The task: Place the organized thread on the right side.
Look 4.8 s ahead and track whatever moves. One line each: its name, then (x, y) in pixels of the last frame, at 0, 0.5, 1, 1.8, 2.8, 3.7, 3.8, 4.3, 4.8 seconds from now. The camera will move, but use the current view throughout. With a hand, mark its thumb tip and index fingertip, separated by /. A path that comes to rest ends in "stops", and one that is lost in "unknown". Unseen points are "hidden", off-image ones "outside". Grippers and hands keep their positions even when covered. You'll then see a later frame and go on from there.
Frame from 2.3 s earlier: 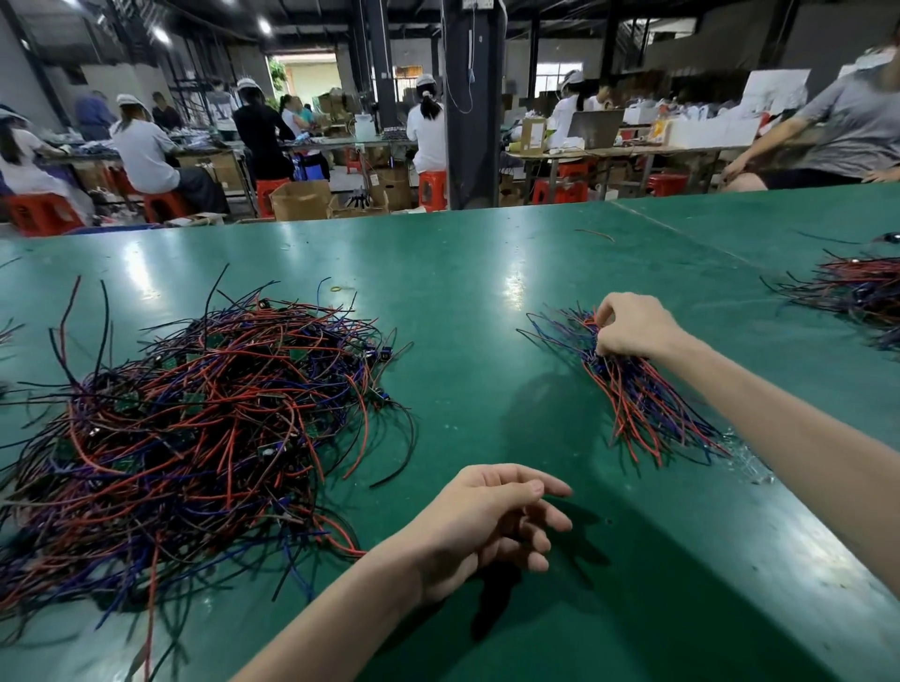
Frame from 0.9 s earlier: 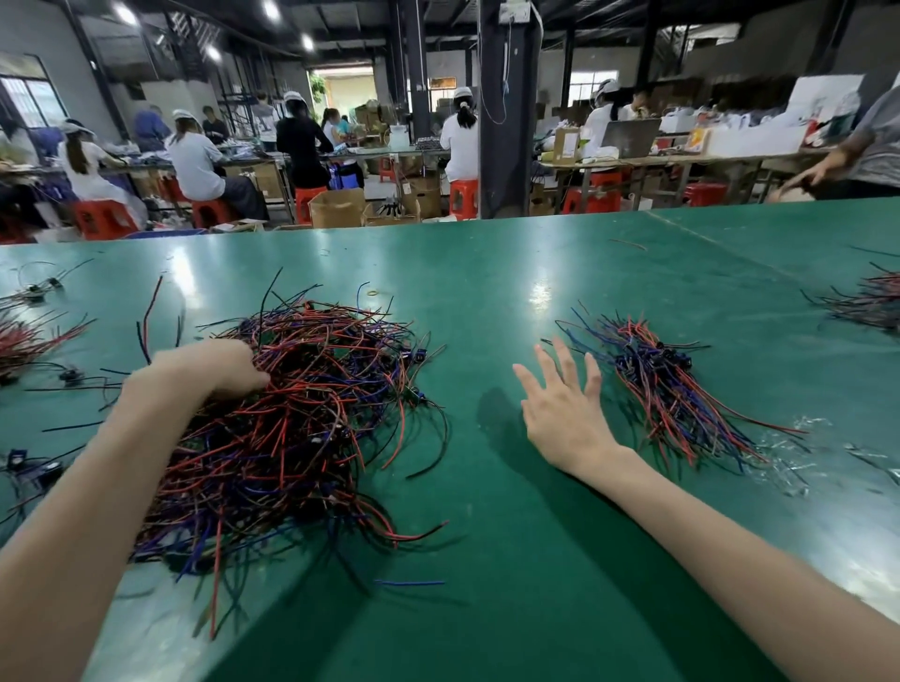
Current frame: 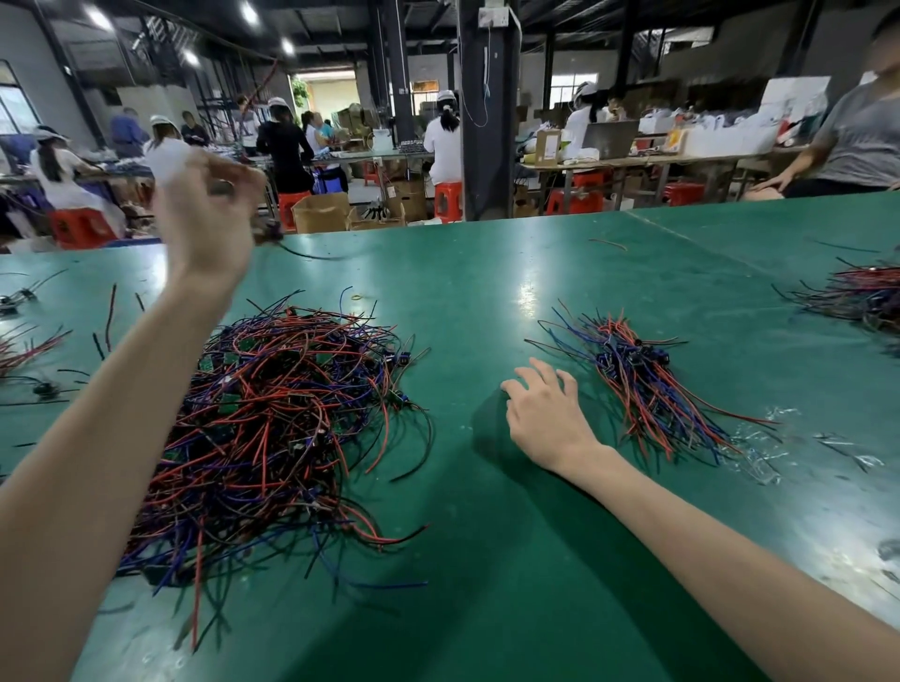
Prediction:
small circuit module with red, black and brown wires: (267, 232) (429, 395) (446, 416) (460, 408) (478, 418) (485, 429) (485, 427) (482, 418) (475, 438)
left hand: (255, 174)/(255, 176) (427, 351)/(426, 359) (438, 379)/(452, 373) (449, 402)/(456, 360) (484, 426)/(452, 391) (489, 426)/(496, 421) (490, 437)/(499, 420) (488, 434)/(491, 409) (484, 417)/(490, 418)
right hand: (515, 401)/(505, 384) (470, 399)/(459, 391) (476, 395)/(469, 390) (490, 382)/(484, 376) (480, 400)/(472, 409) (499, 375)/(496, 379) (501, 372)/(496, 375) (501, 374)/(493, 369) (482, 403)/(480, 398)

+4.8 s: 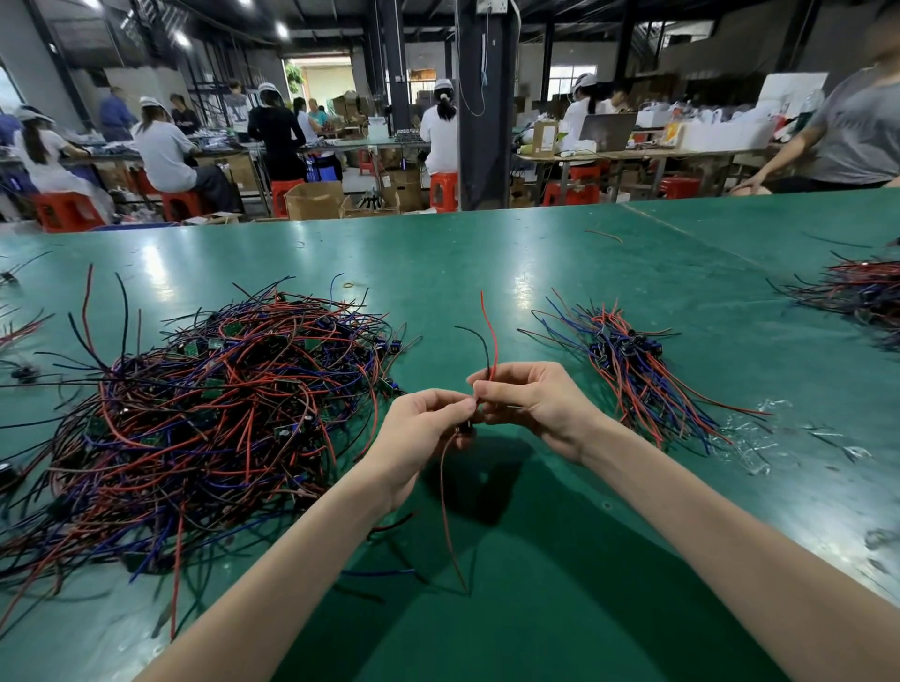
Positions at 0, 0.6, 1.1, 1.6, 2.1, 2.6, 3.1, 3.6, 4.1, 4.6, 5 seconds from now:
small circuit module with red, black and brown wires: (465, 426) (473, 438) (467, 438) (460, 434) (454, 434) (453, 431) (461, 433) (464, 425) (444, 406) (434, 397) (396, 362)
left hand: (475, 405)/(481, 406) (486, 431)/(484, 426) (486, 420)/(482, 430) (477, 412)/(481, 425) (479, 417)/(479, 431) (479, 414)/(481, 428) (488, 419)/(489, 430) (478, 403)/(483, 408) (448, 381)/(454, 383) (428, 373)/(431, 377) (385, 340)/(388, 343)
right hand: (473, 390)/(471, 385) (513, 350)/(521, 348) (520, 340)/(528, 348) (537, 345)/(529, 352) (533, 349)/(541, 356) (540, 341)/(547, 347) (543, 335)/(553, 348) (511, 342)/(511, 357) (439, 426)/(443, 432) (452, 413)/(460, 438) (473, 401)/(468, 416)

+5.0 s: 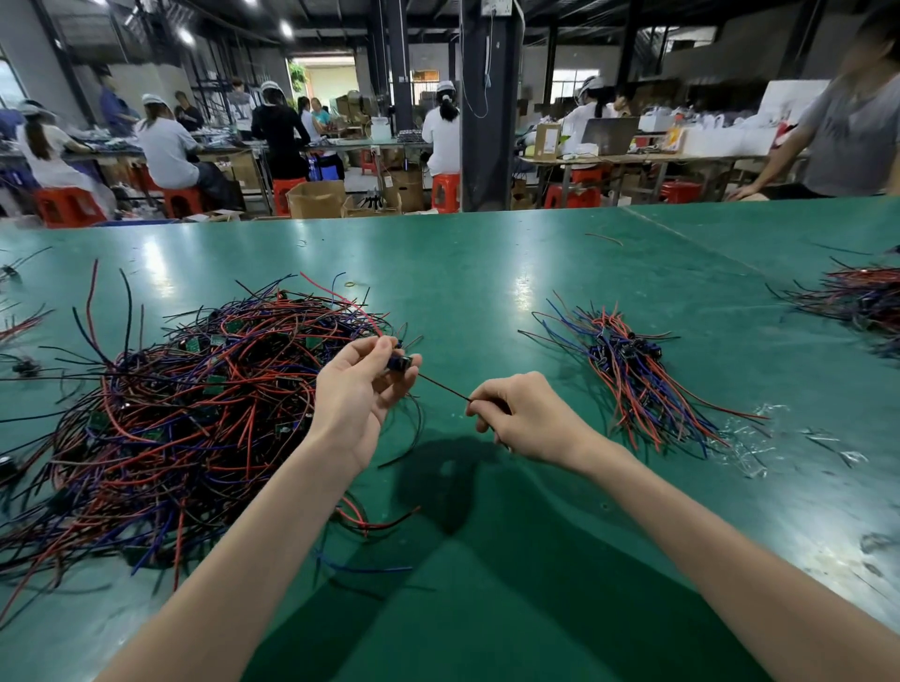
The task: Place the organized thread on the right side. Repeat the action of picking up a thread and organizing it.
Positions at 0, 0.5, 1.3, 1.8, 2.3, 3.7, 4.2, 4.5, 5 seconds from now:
small circuit module with red, black and brown wires: (398, 361) (380, 361) (445, 382) (589, 283) (608, 345) hidden hidden hidden hidden
small black module with thin wires: hidden hidden hidden hidden hidden (258, 356) (364, 312) (467, 370) (319, 270)
left hand: (387, 339)/(390, 342) (372, 341)/(374, 344) (438, 364)/(437, 365) (421, 371)/(427, 359) (426, 381)/(431, 363) (250, 353)/(257, 356) (336, 313)/(353, 303) (450, 362)/(453, 372) (302, 276)/(304, 277)
right hand: (474, 401)/(468, 416) (474, 428)/(465, 440) (456, 388)/(456, 402) (592, 300)/(590, 301) (617, 349)/(634, 358) (501, 393)/(497, 373) (506, 394)/(497, 364) (468, 396)/(469, 356) (480, 399)/(478, 369)

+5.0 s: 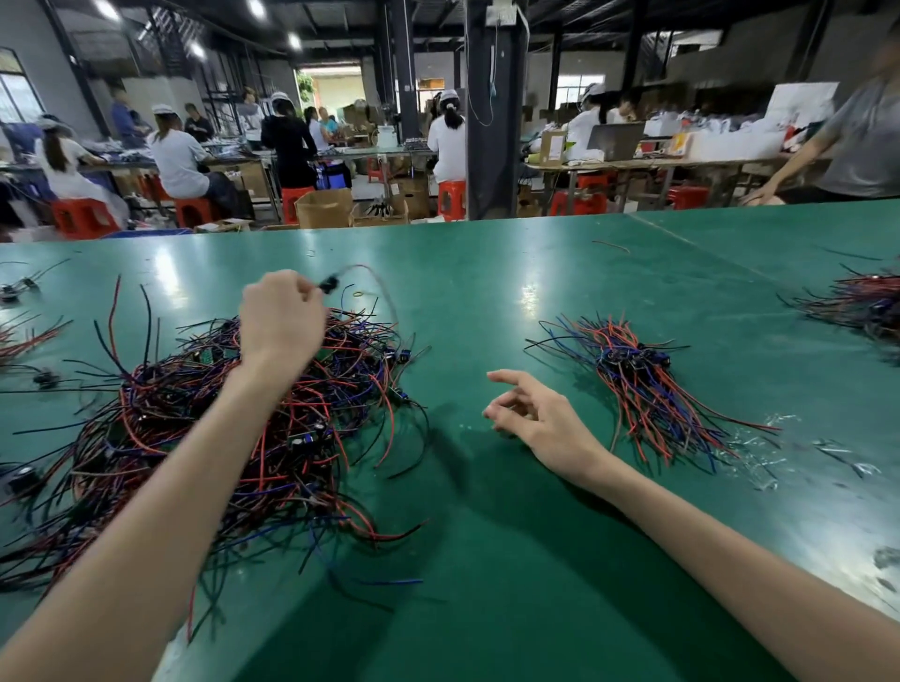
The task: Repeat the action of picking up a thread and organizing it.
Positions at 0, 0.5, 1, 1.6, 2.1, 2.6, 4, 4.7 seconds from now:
small circuit module with red, black and brown wires: hidden hidden (288, 346) (242, 355) (330, 315) (507, 370) (507, 402) (501, 398)
left hand: (313, 290)/(314, 291) (313, 390)/(342, 382) (294, 317)/(287, 319) (210, 170)/(213, 172) (312, 148)/(315, 157) (416, 257)/(428, 267) (478, 422)/(499, 428) (476, 423)/(495, 428)
right hand: (488, 411)/(485, 380) (491, 418)/(483, 394) (494, 424)/(483, 400) (493, 423)/(481, 403) (492, 418)/(481, 402) (497, 390)/(481, 363) (540, 371)/(542, 364) (524, 374)/(527, 378)

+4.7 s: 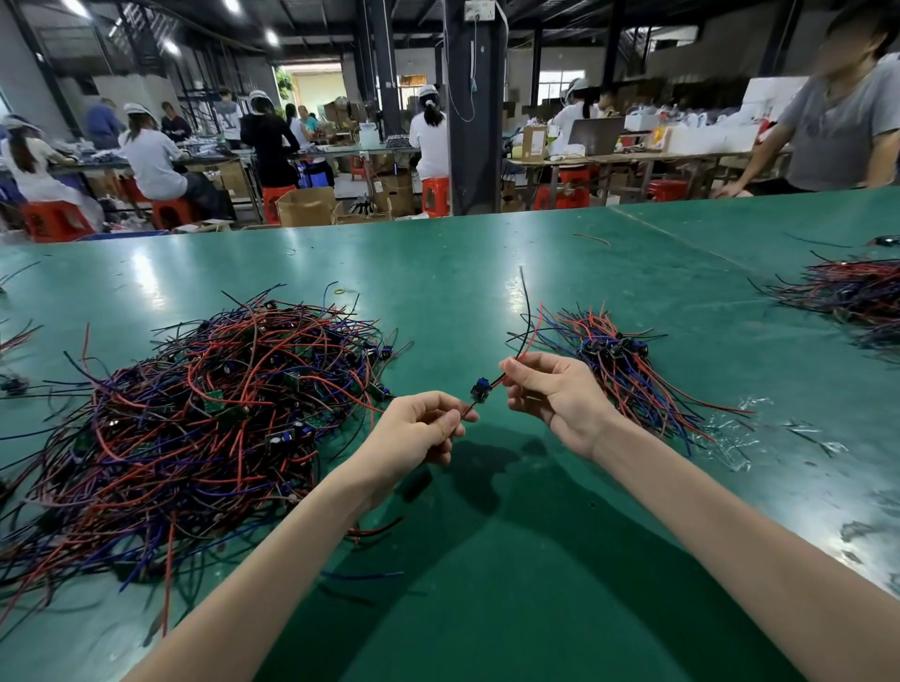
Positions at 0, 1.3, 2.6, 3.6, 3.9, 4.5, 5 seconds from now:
small circuit module with red, black and brown wires: (481, 389) (497, 379) (463, 443) (452, 444) stops
left hand: (456, 415)/(474, 420) (437, 408)/(423, 434) (485, 427)/(483, 437) (465, 431)/(470, 439) (468, 433)/(471, 441) (467, 434)/(471, 440) (474, 435)/(478, 441)
right hand: (503, 366)/(506, 369) (576, 321)/(594, 329) (524, 345)/(548, 351) (533, 339)/(548, 355) (535, 345)/(552, 350) stops

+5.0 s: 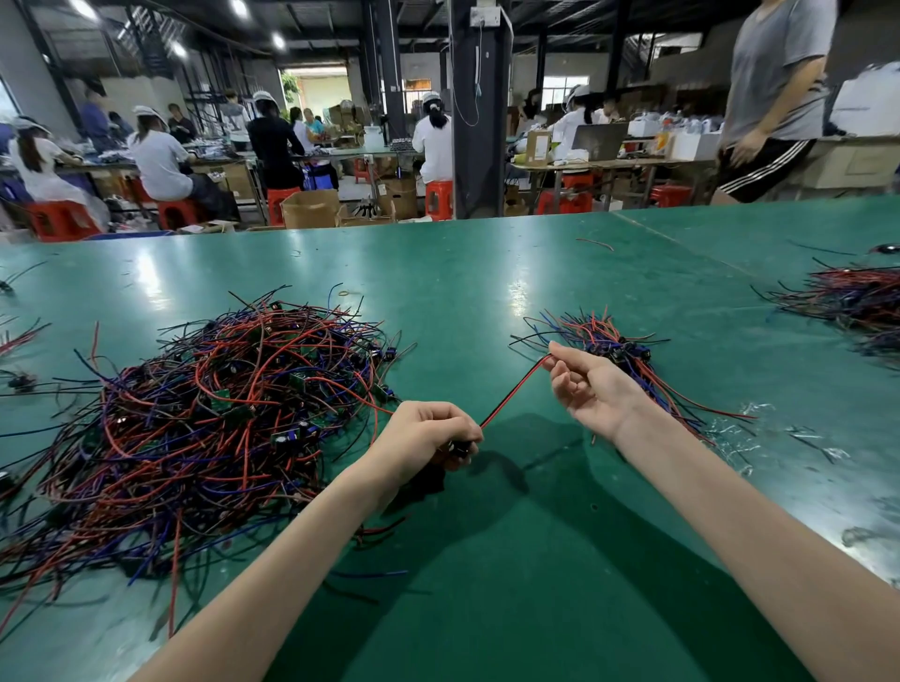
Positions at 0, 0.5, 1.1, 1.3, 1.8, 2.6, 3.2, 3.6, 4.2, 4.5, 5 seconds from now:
small circuit module with red, black and brown wires: (460, 449) (451, 446) (445, 437) (446, 437) (443, 390) (405, 374) (362, 358) (392, 375) (427, 393) (455, 406) (465, 398)
left hand: (477, 436)/(481, 442) (468, 433)/(471, 441) (462, 422)/(468, 431) (463, 422)/(469, 432) (448, 371)/(450, 374) (400, 356)/(404, 355) (356, 339)/(357, 341) (387, 359)/(389, 362) (424, 380)/(423, 383) (451, 389)/(447, 398) (454, 389)/(456, 392)
right hand: (545, 347)/(551, 359) (557, 334)/(554, 358) (558, 341)/(562, 357) (564, 335)/(565, 359) (539, 338)/(511, 369) (451, 419)/(452, 432) (464, 468)/(458, 478) (448, 433)/(451, 459) (465, 394)/(468, 466) (462, 407)/(469, 436) (478, 404)/(474, 420)

